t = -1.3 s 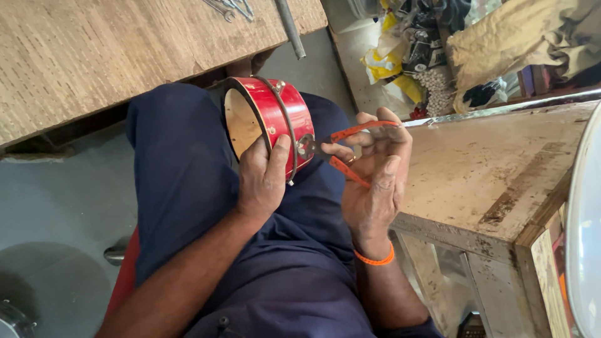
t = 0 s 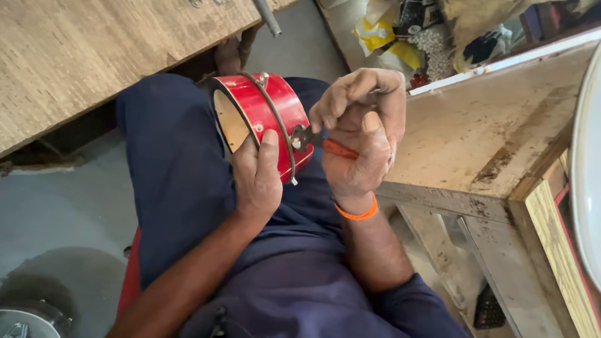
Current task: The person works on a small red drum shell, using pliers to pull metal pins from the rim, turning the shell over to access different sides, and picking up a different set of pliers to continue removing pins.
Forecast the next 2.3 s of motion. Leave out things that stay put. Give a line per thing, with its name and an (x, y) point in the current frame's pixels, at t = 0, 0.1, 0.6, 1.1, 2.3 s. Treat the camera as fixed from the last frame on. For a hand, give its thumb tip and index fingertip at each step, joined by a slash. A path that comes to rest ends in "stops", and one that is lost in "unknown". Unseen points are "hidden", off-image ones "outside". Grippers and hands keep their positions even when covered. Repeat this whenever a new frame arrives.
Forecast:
small red drum shell: (260, 127) (270, 131) (290, 158) (273, 129) (264, 120)
orange-handled pliers: (327, 145) (332, 150) (356, 176) (349, 159) (327, 157)
left hand: (269, 134)/(281, 121) (272, 137)/(285, 125) (290, 145)/(305, 147) (285, 145)/(294, 136) (258, 140)/(270, 142)
right hand: (372, 115)/(356, 99) (375, 123)/(353, 108) (393, 155)/(354, 139) (405, 177)/(402, 113) (388, 132)/(354, 123)

